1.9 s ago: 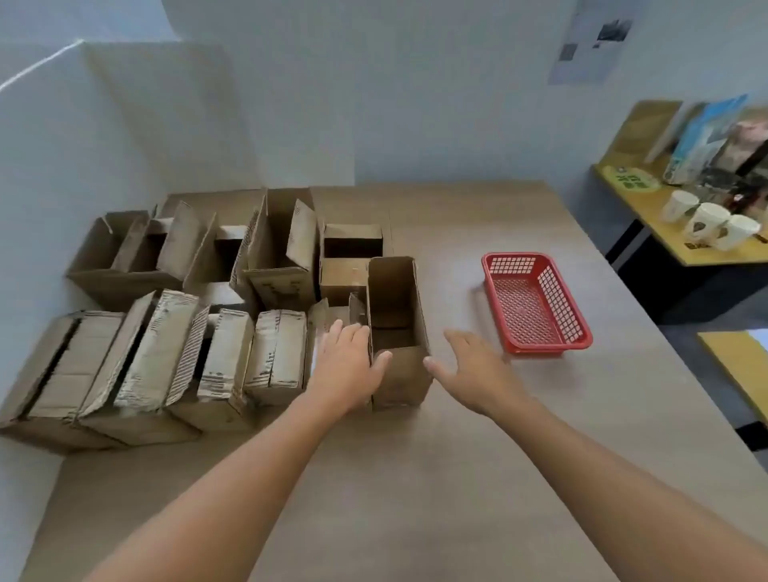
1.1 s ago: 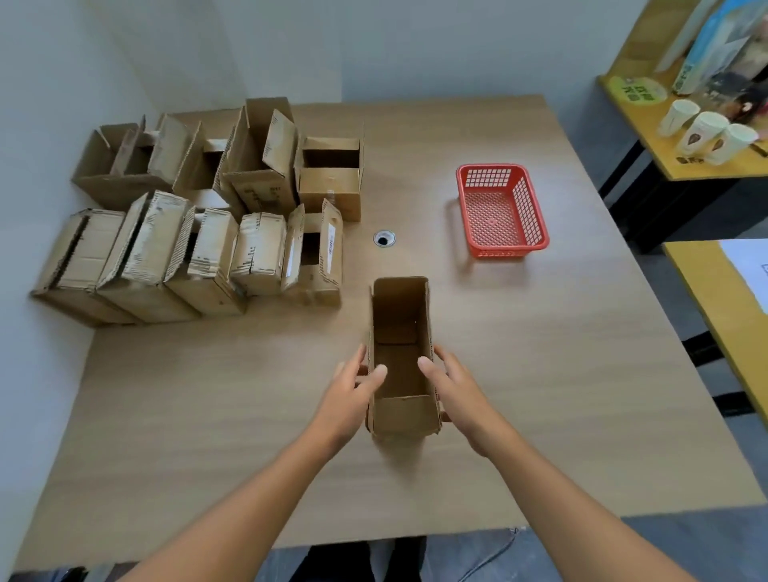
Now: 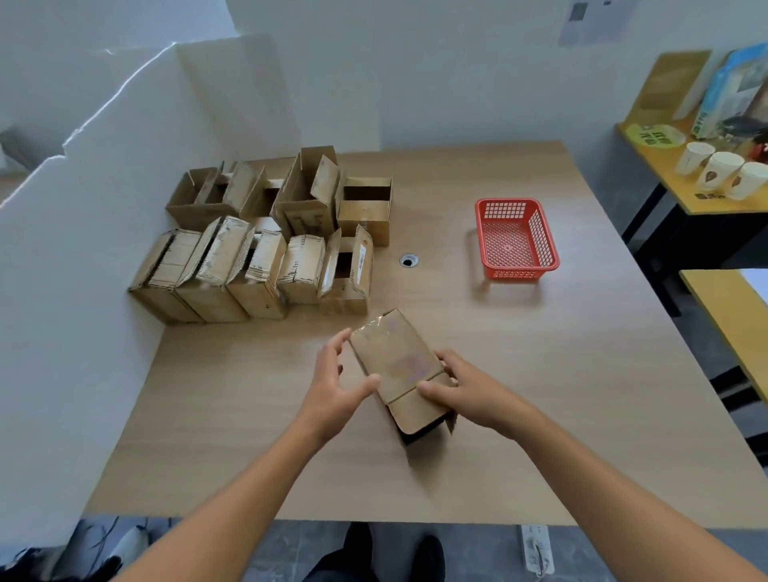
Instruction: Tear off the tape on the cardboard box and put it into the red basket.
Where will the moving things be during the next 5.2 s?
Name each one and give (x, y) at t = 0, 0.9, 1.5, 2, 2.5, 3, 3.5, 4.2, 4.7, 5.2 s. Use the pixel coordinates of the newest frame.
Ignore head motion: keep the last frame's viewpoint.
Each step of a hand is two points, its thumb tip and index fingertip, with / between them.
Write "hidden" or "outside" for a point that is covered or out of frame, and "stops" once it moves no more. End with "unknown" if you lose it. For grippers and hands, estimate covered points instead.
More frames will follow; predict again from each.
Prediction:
narrow brown cardboard box: (402, 374) (385, 378) (375, 383) (375, 385) (376, 384) (376, 385) (377, 390) (426, 388) (425, 392) (414, 417)
strip of clear yellowish tape: hidden (361, 358) (355, 360) (355, 362) (351, 360) (344, 363) (354, 371) (405, 368) (434, 375) (425, 393)
left hand: (381, 377)/(354, 332) (348, 366)/(350, 360) (345, 354)/(340, 350) (343, 364)/(341, 363) (353, 361)/(352, 363) (338, 363)/(336, 359) (350, 372)/(355, 365) (398, 366)/(409, 357) (433, 375)/(436, 368) (426, 398)/(423, 386)
right hand: (418, 383)/(422, 357) (363, 378)/(380, 336) (358, 379)/(377, 339) (361, 380)/(380, 339) (353, 384)/(387, 335) (340, 387)/(388, 341) (333, 399)/(381, 332) (422, 382)/(454, 329) (473, 392)/(483, 341) (452, 439)/(464, 375)

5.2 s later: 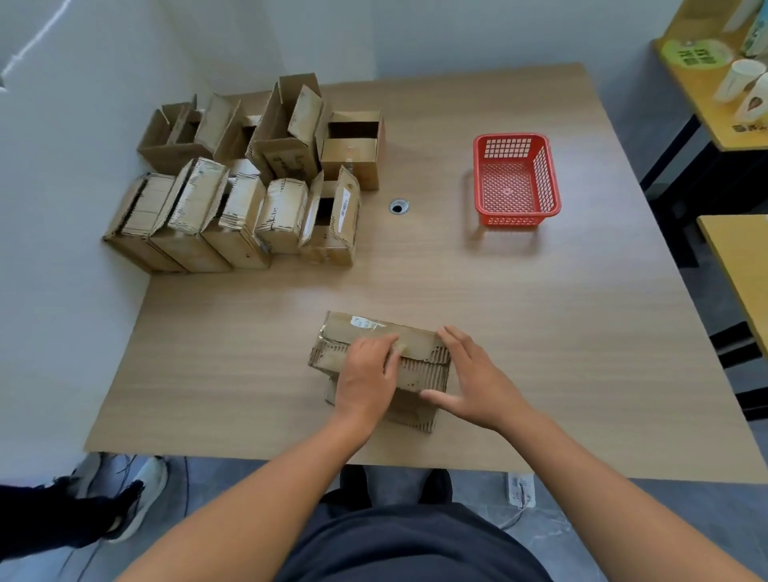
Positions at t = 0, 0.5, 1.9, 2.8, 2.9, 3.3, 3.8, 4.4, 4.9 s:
narrow brown cardboard box: (384, 370) (378, 373) (387, 326) (376, 344) (371, 354) (371, 356) (369, 358) (366, 363) (363, 366)
strip of clear yellowish tape: (397, 346) (378, 347) (366, 312) (370, 315) (369, 319) (369, 328) (357, 338) (344, 349) (340, 355)
left hand: (397, 351)/(396, 339) (388, 349)/(376, 340) (368, 320)/(362, 315) (368, 328)/(369, 331) (364, 330)/(365, 325) (371, 340)/(366, 325) (364, 329)/(362, 334) (365, 352)/(347, 342) (334, 347)/(339, 347)
right hand: (421, 391)/(440, 328) (413, 401)/(430, 333) (412, 378)/(421, 307) (409, 337)/(407, 319) (404, 348)/(400, 326) (402, 356)/(398, 333) (401, 358)/(396, 335) (380, 373)/(377, 357) (377, 388)/(379, 363)

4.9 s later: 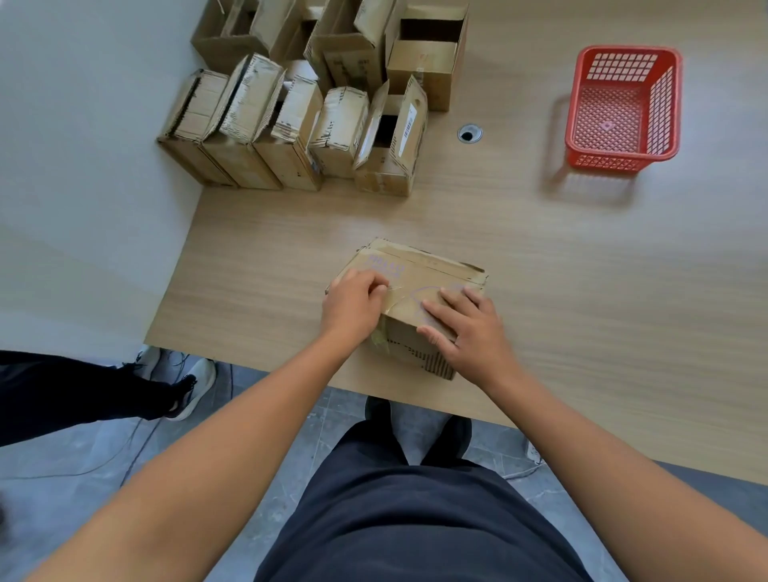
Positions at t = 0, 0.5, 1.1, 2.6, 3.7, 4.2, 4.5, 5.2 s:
narrow brown cardboard box: (410, 306) (408, 303) (414, 303) (412, 270) (400, 271) (386, 277) (385, 275) (372, 289)
strip of clear yellowish tape: (388, 292) (394, 288) (406, 279) (404, 248) (379, 246) (370, 245) (373, 244) (347, 249)
left hand: (382, 282)/(387, 283) (395, 284)/(396, 286) (407, 267)/(399, 274) (387, 243)/(398, 240) (380, 255)/(385, 237) (390, 273)/(365, 258) (376, 266)/(375, 270) (347, 276)/(342, 280)
right hand: (423, 331)/(427, 306) (424, 328)/(427, 302) (425, 319)/(432, 295) (459, 251)/(460, 240) (404, 281)/(448, 233) (390, 297)/(438, 244) (387, 305)/(427, 251) (385, 314)/(410, 256)

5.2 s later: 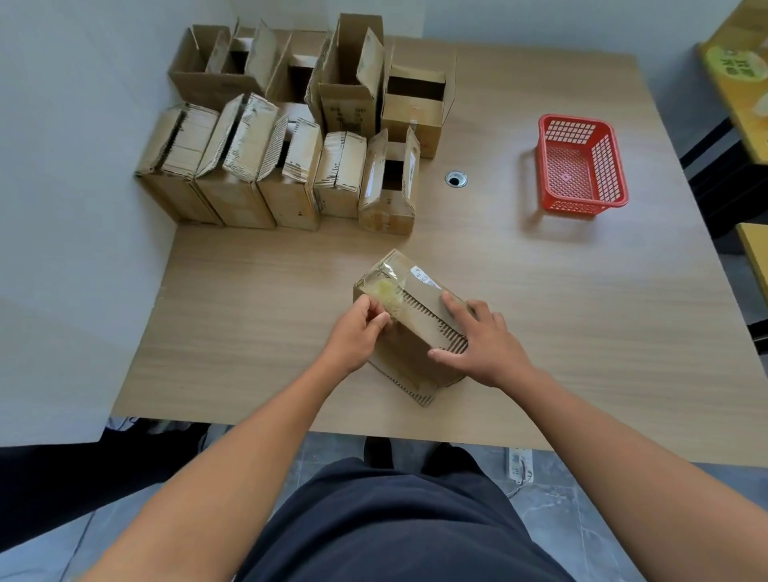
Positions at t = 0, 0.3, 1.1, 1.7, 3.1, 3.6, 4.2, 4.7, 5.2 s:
narrow brown cardboard box: (410, 328) (408, 335) (408, 331) (404, 332) (392, 341) (394, 342) (397, 343) (393, 345) (444, 325)
strip of clear yellowish tape: (385, 289) (379, 275) (375, 258) (377, 265) (351, 290) (355, 288) (358, 289) (349, 309) (383, 275)
left hand: (384, 317)/(383, 321) (358, 287)/(366, 292) (373, 262)/(367, 242) (376, 271)/(370, 249) (352, 291)/(349, 278) (356, 282)/(359, 295) (359, 285)/(367, 293) (347, 300)/(354, 315) (381, 284)/(383, 276)
right hand: (430, 353)/(445, 293) (428, 358)/(439, 297) (417, 355)/(437, 302) (409, 346)/(435, 304) (404, 355)/(428, 292) (403, 355)/(429, 292) (406, 354)/(430, 291) (407, 358)/(430, 295) (451, 336)/(488, 288)

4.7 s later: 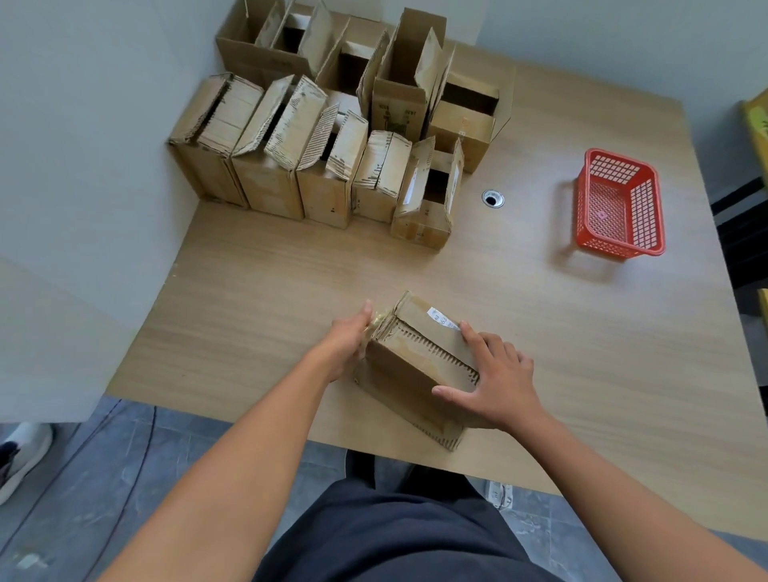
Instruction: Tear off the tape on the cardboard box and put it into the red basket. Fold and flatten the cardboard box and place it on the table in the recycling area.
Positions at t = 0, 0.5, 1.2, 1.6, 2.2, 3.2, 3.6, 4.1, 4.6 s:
narrow brown cardboard box: (420, 368) (475, 355) (670, 315) (676, 297) (678, 297) (677, 296) (676, 295) (612, 313) (509, 345)
strip of clear yellowish tape: (376, 322) (417, 297) (620, 225) (609, 226) (603, 226) (598, 227) (613, 217) stops
left hand: (373, 310)/(374, 325) (414, 301)/(417, 293) (640, 221)/(632, 215) (623, 222)/(618, 219) (612, 214)/(620, 207) (608, 215)/(620, 207) (628, 202)/(632, 197) (613, 319)/(580, 277) (498, 348)/(484, 309)
right hand: (436, 385)/(464, 320) (482, 368)/(524, 323) (685, 319)/(712, 302) (687, 309)/(711, 294) (689, 306)/(711, 295) (690, 302)/(709, 294) (690, 301)/(709, 293) (625, 340)/(638, 309) (508, 372)/(537, 336)

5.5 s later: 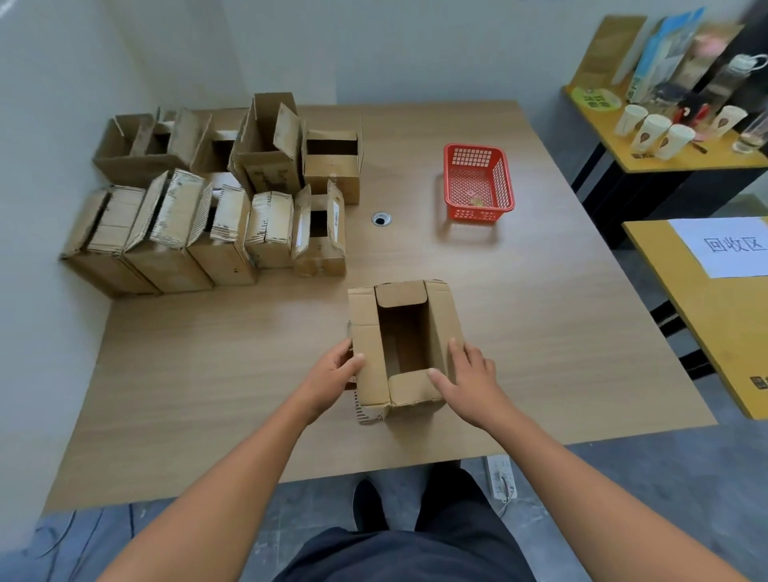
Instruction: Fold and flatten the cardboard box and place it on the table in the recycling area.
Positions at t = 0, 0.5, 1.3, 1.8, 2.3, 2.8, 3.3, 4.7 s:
narrow brown cardboard box: (404, 348) (403, 344) (416, 340) (421, 328) (401, 349) (405, 369) (401, 365) (379, 373)
left hand: (364, 356)/(369, 334) (387, 324)/(375, 303) (369, 281)/(370, 292) (342, 298)/(356, 298) (351, 332)/(338, 313) (358, 363)/(362, 332) (355, 355)/(365, 318) (321, 354)/(297, 342)
right hand: (432, 368)/(454, 339) (402, 364)/(450, 330) (461, 373)/(479, 319) (495, 334)/(482, 316) (474, 394)/(459, 346) (441, 343)/(452, 324) (438, 349)/(425, 332) (407, 383)/(435, 352)

